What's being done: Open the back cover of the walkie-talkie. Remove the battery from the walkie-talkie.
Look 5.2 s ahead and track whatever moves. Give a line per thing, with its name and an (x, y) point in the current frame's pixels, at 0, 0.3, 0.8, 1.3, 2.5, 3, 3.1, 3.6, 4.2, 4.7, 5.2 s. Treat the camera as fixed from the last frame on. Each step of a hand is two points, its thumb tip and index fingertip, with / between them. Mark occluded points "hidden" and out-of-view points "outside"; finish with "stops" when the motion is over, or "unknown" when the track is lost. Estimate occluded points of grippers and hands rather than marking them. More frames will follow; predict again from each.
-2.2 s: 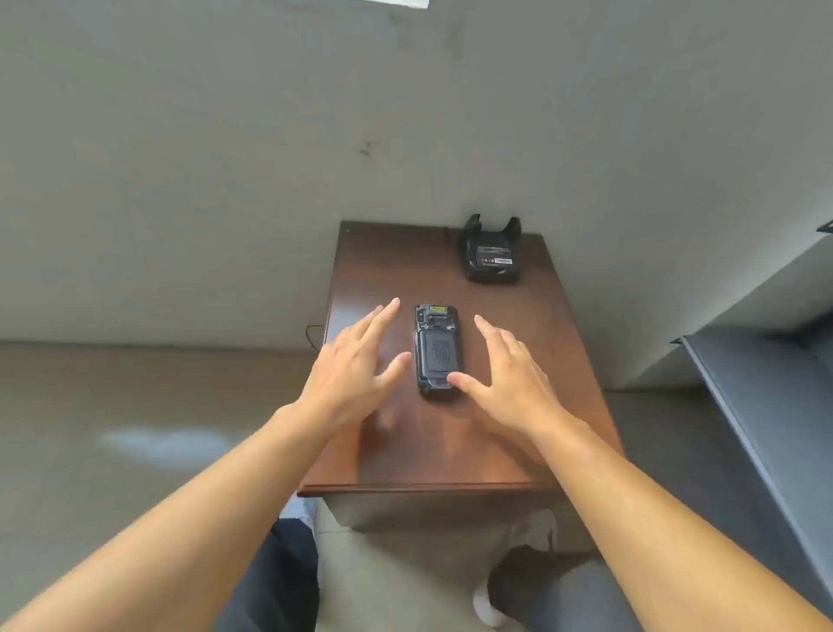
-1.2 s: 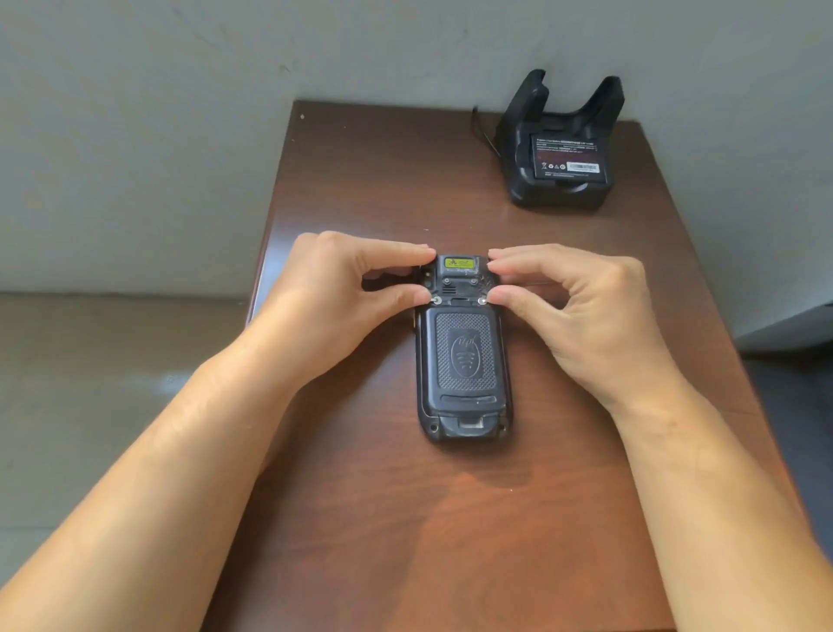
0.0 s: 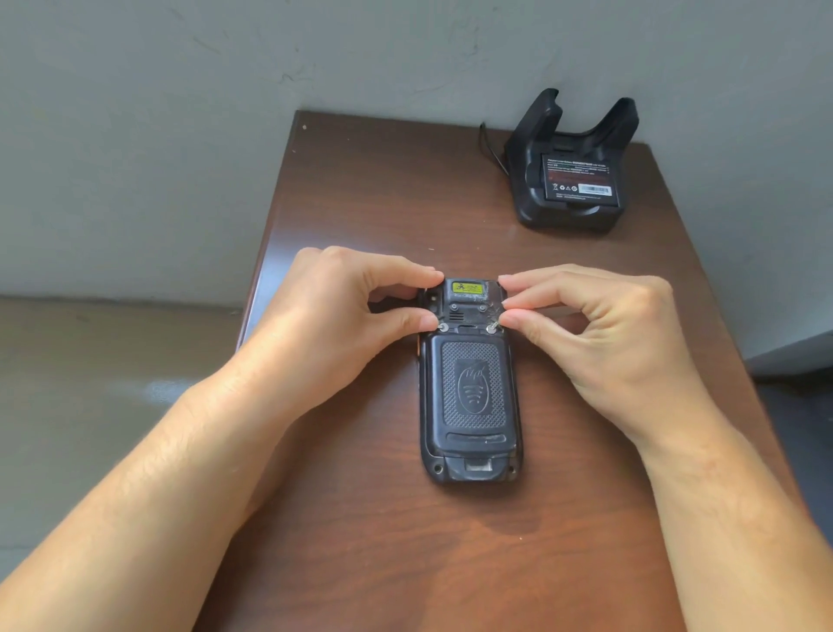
black textured back cover: (471, 391) (471, 391) (471, 391) (471, 391) (471, 391) (472, 393) (473, 390) (481, 388) (618, 406) (608, 406) (595, 412)
left hand: (434, 324)/(441, 273) (437, 321)/(442, 273) (441, 318)/(443, 271) (408, 301)/(438, 270) (441, 307)/(449, 238) (444, 307)/(447, 269) (444, 306)/(447, 269) (443, 307)/(446, 268) (442, 309)/(446, 272) (440, 310)/(446, 276) (429, 302)/(445, 276)
right hand: (509, 316)/(511, 310) (504, 318)/(507, 314) (500, 312)/(507, 312) (423, 312)/(445, 275) (492, 311)/(487, 315) (457, 366)/(471, 332) (461, 360)/(474, 327) (485, 342)/(472, 315) (629, 362)/(610, 347) (607, 361)/(595, 347) (585, 370)/(570, 351)

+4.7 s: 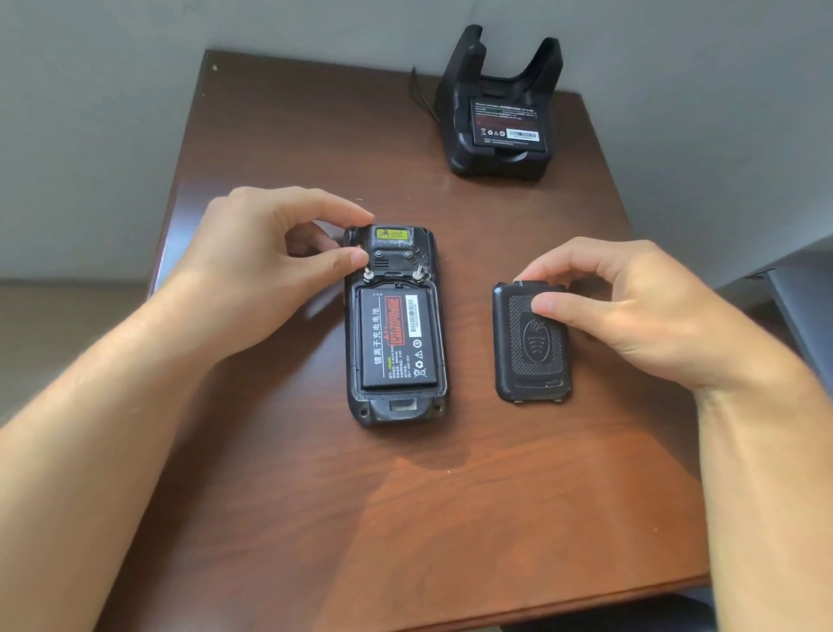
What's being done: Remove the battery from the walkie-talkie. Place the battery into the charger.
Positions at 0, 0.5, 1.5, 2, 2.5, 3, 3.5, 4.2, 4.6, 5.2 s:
black textured back cover: (531, 343) (521, 349) (530, 360) stops
black battery with bright red label and white heading: (396, 336) (396, 336) (396, 336) (399, 337) (400, 335) (398, 330) (399, 326) (458, 280) (475, 296) (511, 258)
left hand: (365, 256)/(370, 222) (354, 249)/(370, 221) (373, 394)/(371, 213) (376, 387)/(386, 252) (372, 391)/(376, 268) (370, 387)/(380, 271) (374, 356)/(382, 273) (401, 262)/(438, 240) (405, 261)/(426, 261) (435, 252)/(455, 211)
right hand: (534, 302)/(522, 289) (513, 312)/(499, 295) (427, 388)/(396, 284) (434, 371)/(408, 273) (436, 385)/(403, 300) (443, 366)/(423, 295) (426, 347)/(409, 315) (486, 264)/(472, 252) (505, 366)/(480, 212) (505, 309)/(502, 222)

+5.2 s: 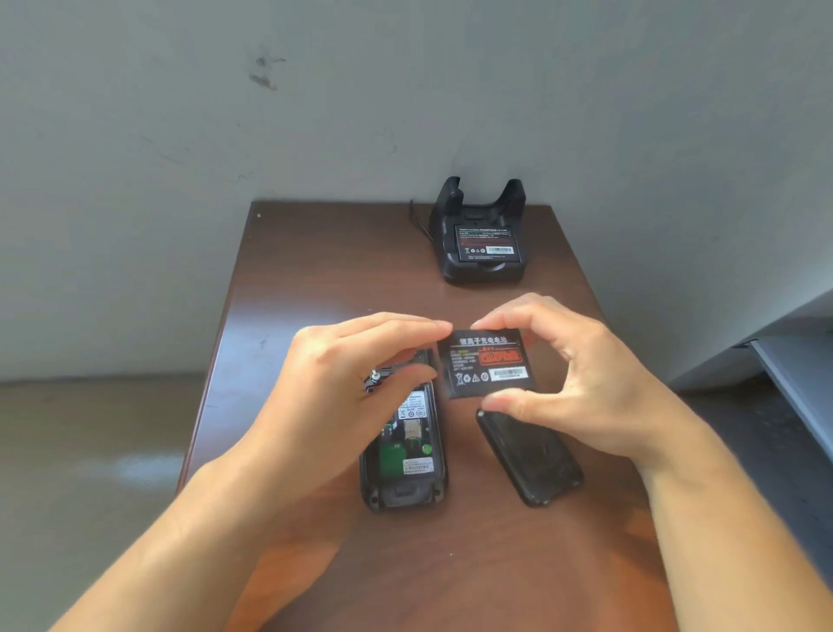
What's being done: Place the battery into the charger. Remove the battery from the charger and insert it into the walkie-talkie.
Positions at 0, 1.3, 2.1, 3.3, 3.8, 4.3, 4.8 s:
black battery with bright red label and white heading: (485, 364) (486, 346) stops
black battery with dark red label: (485, 244) (478, 243) (486, 236) (350, 352) (391, 419) (395, 462) (406, 448)
left hand: (425, 363)/(438, 331) (464, 272)/(456, 162) (462, 285)/(453, 163) (364, 399)/(307, 339) (420, 475)/(356, 344) (394, 499)/(404, 461) (402, 471)/(376, 458)
right hand: (485, 404)/(477, 334) (480, 260)/(473, 212) (495, 255)/(483, 214) (418, 354)/(426, 340) (431, 410)/(404, 420) (403, 464)/(404, 441) (413, 482)/(411, 465)

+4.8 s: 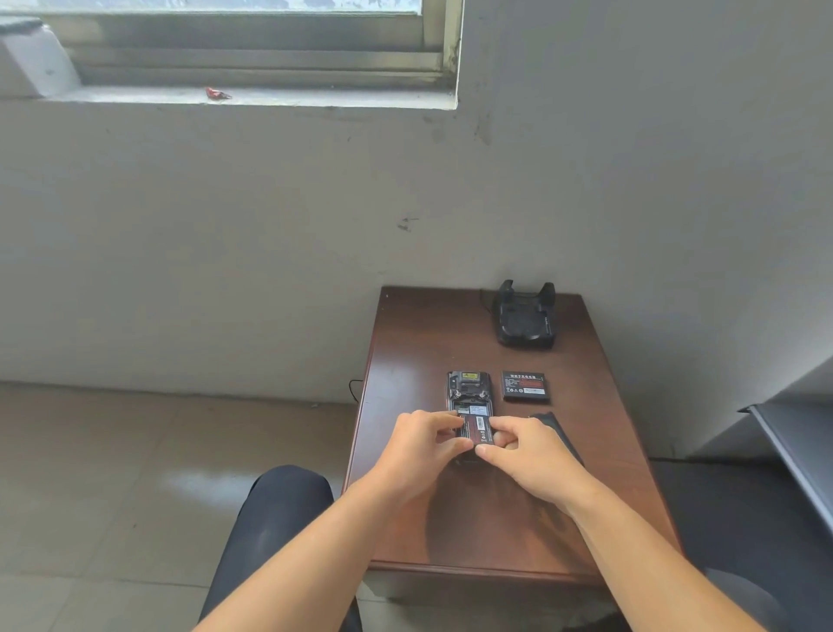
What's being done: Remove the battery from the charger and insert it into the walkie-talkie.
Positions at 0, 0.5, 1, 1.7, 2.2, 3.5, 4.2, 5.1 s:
left hand: (473, 438)/(457, 436) (468, 432)/(460, 426) (471, 438)/(461, 428) (468, 440)/(466, 429) (451, 421)/(453, 410) (469, 411)/(458, 388) (462, 407)/(455, 394) (462, 389)/(459, 373)
right hand: (478, 447)/(477, 440) (476, 437)/(483, 405) (478, 443)/(485, 403) (478, 439)/(481, 391) (476, 451)/(471, 384) (478, 416)/(483, 396) (478, 414)/(485, 398) (488, 385)/(486, 377)

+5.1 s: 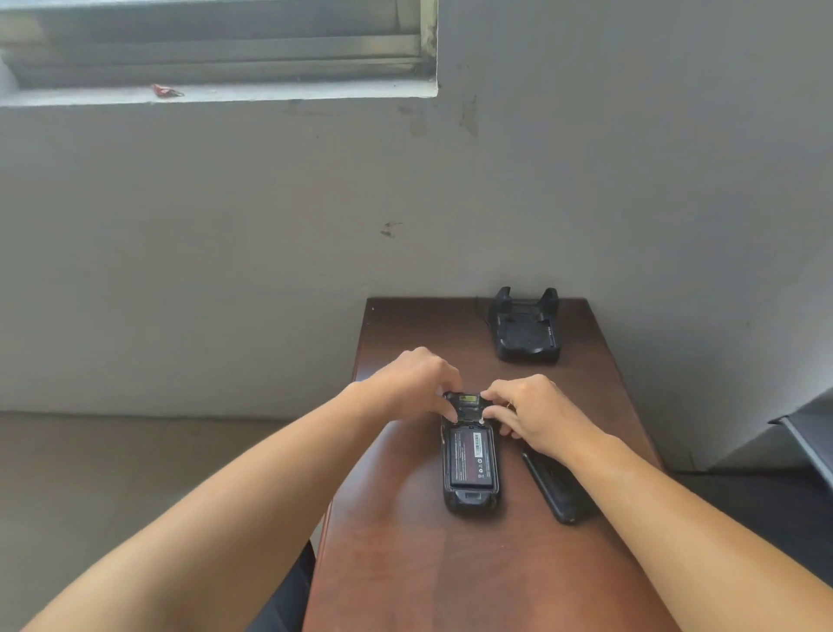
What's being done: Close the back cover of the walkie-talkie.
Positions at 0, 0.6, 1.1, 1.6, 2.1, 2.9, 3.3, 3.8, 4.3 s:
black textured back cover: (560, 486) (562, 481) (546, 466) (467, 452) stops
left hand: (457, 415)/(453, 396) (459, 468)/(452, 390) (479, 512)/(444, 396) (484, 514)/(439, 389) (485, 516)/(444, 390) (452, 434)/(457, 417) (457, 431)/(454, 422) stops
right hand: (487, 409)/(483, 399) (560, 486)/(538, 429) (543, 439)/(543, 426) (471, 422)/(472, 412) (471, 429)/(471, 414) (469, 444)/(481, 417) (469, 443)/(486, 420) stops

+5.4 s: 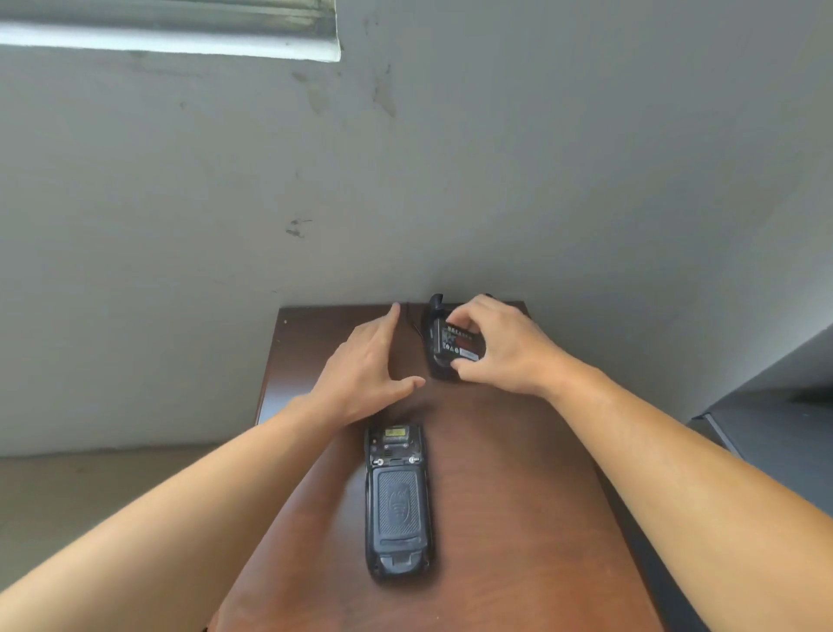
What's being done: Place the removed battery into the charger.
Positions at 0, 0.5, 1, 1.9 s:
left hand: (421, 379)/(394, 300) (457, 377)/(435, 281) stops
right hand: (455, 368)/(450, 330) (463, 352)/(457, 319) (459, 357)/(451, 323) (460, 364)/(453, 328)

